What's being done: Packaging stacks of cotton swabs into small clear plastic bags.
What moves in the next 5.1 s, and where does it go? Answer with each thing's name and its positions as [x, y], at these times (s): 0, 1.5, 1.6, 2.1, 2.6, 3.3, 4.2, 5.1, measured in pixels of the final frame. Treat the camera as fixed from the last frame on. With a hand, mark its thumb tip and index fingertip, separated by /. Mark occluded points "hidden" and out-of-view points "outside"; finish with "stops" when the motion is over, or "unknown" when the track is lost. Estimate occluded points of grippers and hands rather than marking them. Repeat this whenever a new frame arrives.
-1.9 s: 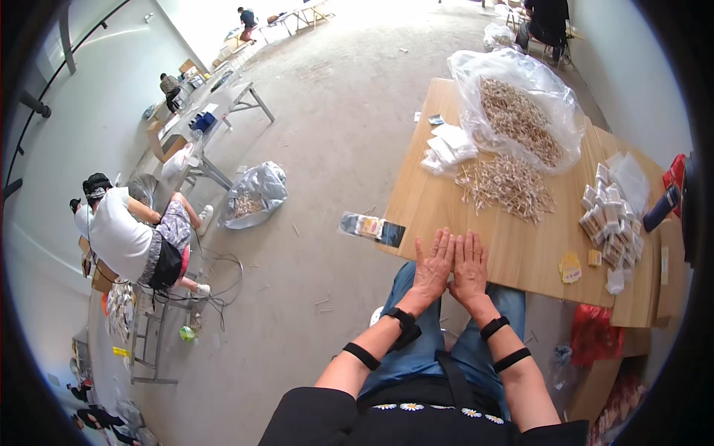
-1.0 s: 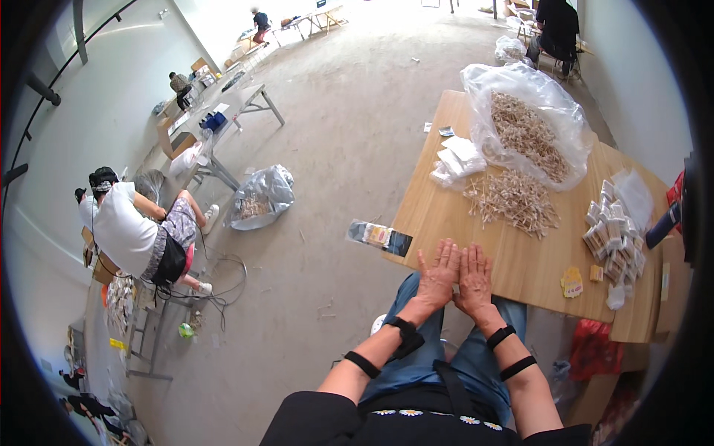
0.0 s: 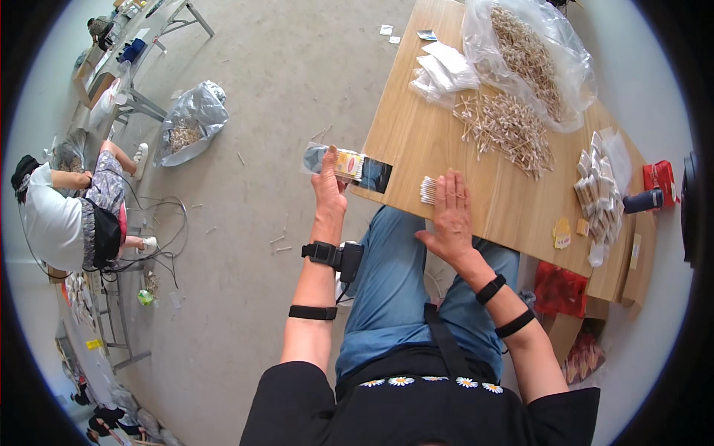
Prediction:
row of cotton swabs: [431, 191] [372, 170] [368, 170] [362, 168] [356, 167] [339, 164] [332, 164] hidden
left hand: [330, 147]/[334, 152] [330, 148]/[332, 151] [330, 149]/[332, 152] [331, 148]/[335, 154] [332, 147]/[333, 156] [323, 147]/[323, 152] [309, 148]/[314, 151] [325, 183]/[322, 185]
right hand: [421, 233]/[445, 178] [367, 209]/[398, 158] [361, 209]/[392, 158] [351, 207]/[384, 155] [350, 205]/[377, 152] [355, 206]/[379, 155] [348, 201]/[368, 152] [444, 167]/[461, 139]

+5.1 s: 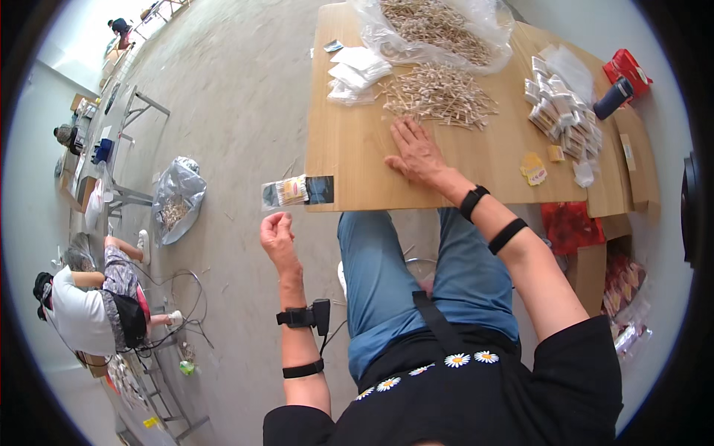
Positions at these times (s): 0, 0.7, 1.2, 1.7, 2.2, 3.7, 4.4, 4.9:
left hand: [285, 212]/[285, 215] [418, 196]/[410, 163] [425, 202]/[418, 167] [413, 214]/[418, 183] [413, 190]/[413, 188] [422, 222]/[416, 180] [421, 222]/[415, 173] unknown
right hand: [389, 157]/[396, 124] [451, 170]/[453, 144] [438, 173]/[431, 159] [437, 167]/[433, 161] [446, 163]/[447, 162] [425, 182]/[422, 182] [434, 173]/[433, 168] [444, 168]/[441, 164]

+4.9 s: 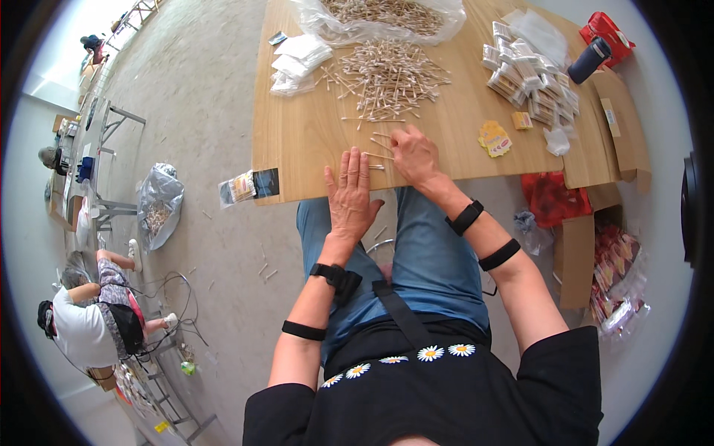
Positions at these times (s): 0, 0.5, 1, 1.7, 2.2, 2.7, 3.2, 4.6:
right hand: [398, 147]/[395, 143] [403, 138]/[401, 135] [392, 133]/[392, 130] [380, 152]/[380, 150] [368, 110]/[369, 108] [398, 138]/[398, 136] [386, 148]/[385, 148] [386, 129]/[389, 128]

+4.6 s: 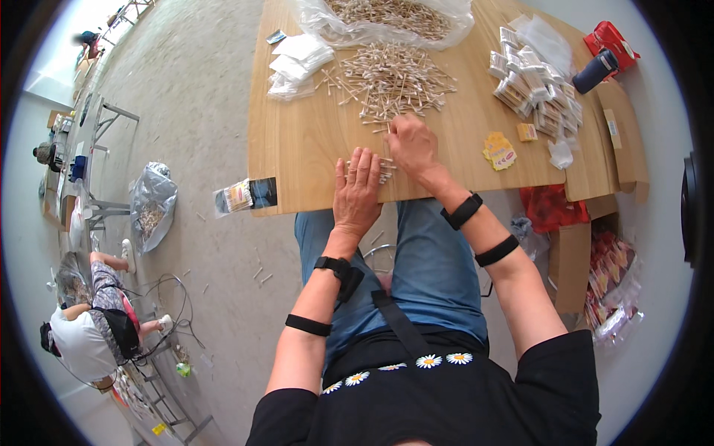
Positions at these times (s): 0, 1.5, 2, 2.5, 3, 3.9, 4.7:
right hand: [388, 137]/[391, 136] [398, 129]/[397, 128] [395, 132]/[396, 128] [404, 126]/[403, 126] [393, 146]/[393, 142] [397, 142]/[400, 141] [382, 151]/[381, 149]

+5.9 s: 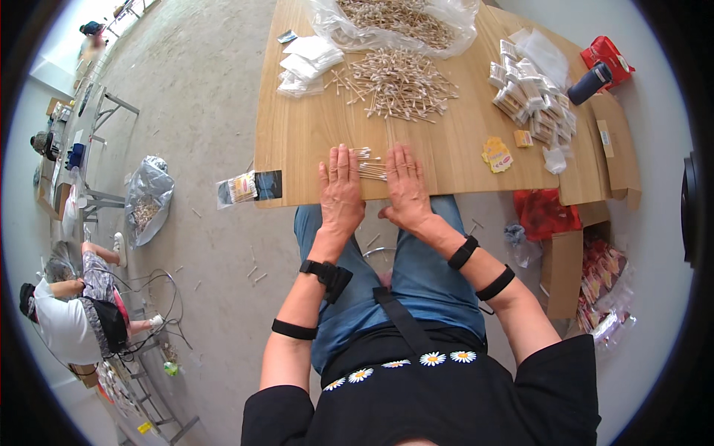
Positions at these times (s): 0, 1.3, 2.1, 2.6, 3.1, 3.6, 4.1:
row of cotton swabs: [369, 166] [338, 170] hidden hidden hidden hidden [336, 171]
left hand: [354, 191]/[351, 151] [340, 196]/[327, 153] [340, 189]/[336, 154] [336, 208]/[332, 182] [341, 207]/[333, 182] [342, 204]/[331, 179] [342, 202]/[331, 177]
right hand: [383, 211]/[392, 152] [346, 184]/[345, 149] [350, 194]/[345, 152] unknown

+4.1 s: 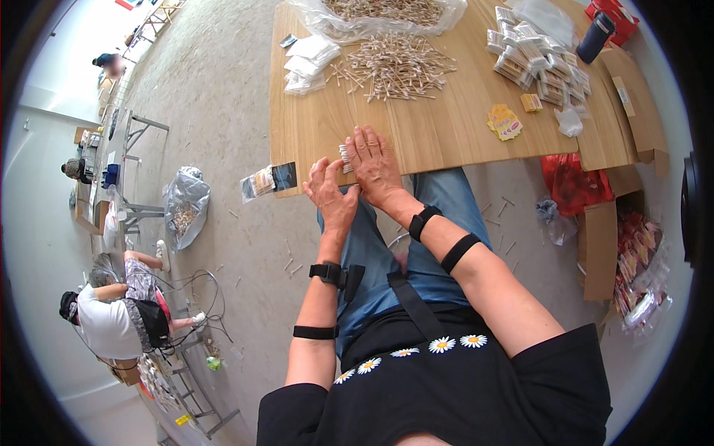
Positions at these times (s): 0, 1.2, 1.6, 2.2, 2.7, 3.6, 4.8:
left hand: [356, 187]/[342, 164] [355, 184]/[342, 160] [353, 185]/[342, 156] [352, 184]/[340, 155] [351, 182]/[341, 151] [313, 145]/[314, 146] [322, 144]/[337, 133]

